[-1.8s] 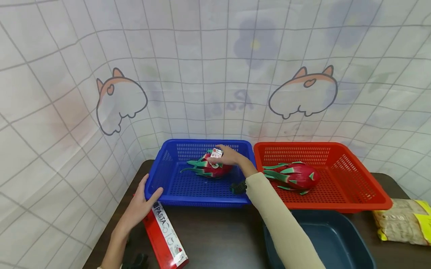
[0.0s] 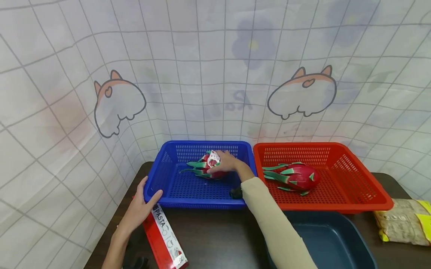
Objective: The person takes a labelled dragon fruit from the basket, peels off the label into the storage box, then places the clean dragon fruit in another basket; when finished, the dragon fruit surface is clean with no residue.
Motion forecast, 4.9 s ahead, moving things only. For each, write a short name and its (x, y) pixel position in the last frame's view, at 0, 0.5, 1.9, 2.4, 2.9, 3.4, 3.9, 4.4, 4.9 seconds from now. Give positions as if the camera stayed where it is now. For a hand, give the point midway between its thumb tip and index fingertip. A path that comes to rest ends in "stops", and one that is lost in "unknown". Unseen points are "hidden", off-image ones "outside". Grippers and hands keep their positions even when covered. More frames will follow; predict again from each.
red dragon fruit with green scales: (213, 166) (212, 164) (208, 152) (217, 160) (234, 208) (224, 240) (222, 250) (219, 254) (217, 257)
white fruit label sticker: (213, 159) (212, 157) (211, 142) (227, 150) (250, 201) (239, 233) (234, 244) (228, 250) (226, 255)
right hand: (211, 160) (210, 158) (208, 144) (221, 149) (238, 194) (228, 223) (225, 236) (219, 241) (221, 249)

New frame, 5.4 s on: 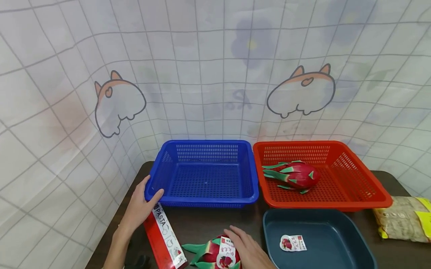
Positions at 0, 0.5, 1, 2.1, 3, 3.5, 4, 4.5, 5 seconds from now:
red dragon fruit with green scales: (218, 255) (218, 255) (223, 253) (226, 253) stops
white fruit label sticker: (226, 253) (228, 254) (229, 252) (233, 251) (233, 253) (233, 253) (234, 253) (240, 245) (269, 219)
left hand: (158, 180) (195, 203) (227, 244) (230, 247) stops
right hand: (221, 245) (223, 247) (226, 245) (227, 235) (231, 232) (231, 232) (231, 230) (239, 222) (272, 203)

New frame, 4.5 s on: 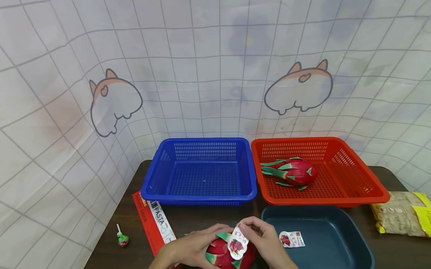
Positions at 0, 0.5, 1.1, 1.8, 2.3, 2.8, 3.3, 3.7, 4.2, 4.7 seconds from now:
white fruit label sticker: (238, 242) (268, 216) (309, 205) (315, 227) (315, 235) (316, 237) stops
right hand: (238, 220) (270, 201) (315, 198) (315, 218) (313, 226) (314, 230) (314, 228) (314, 228) (316, 231) (323, 215)

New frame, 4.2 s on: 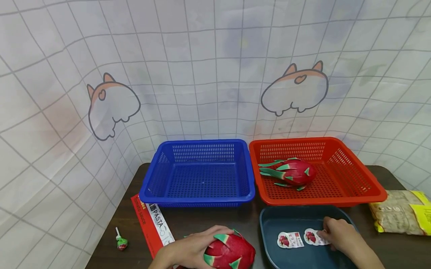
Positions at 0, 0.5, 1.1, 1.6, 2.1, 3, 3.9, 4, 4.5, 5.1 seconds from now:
right hand: (315, 231) (321, 214) (342, 188) (366, 180) (362, 184) stops

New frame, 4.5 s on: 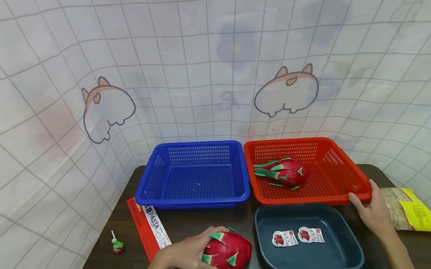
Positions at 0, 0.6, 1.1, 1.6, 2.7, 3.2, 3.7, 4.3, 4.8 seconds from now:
red dragon fruit with green scales: (223, 250) (223, 250) (223, 249) (224, 250) (251, 228) (287, 185) (295, 181) (299, 183) (298, 184)
left hand: (222, 244) (223, 244) (223, 244) (223, 244) (248, 220) (286, 181) (297, 178) stops

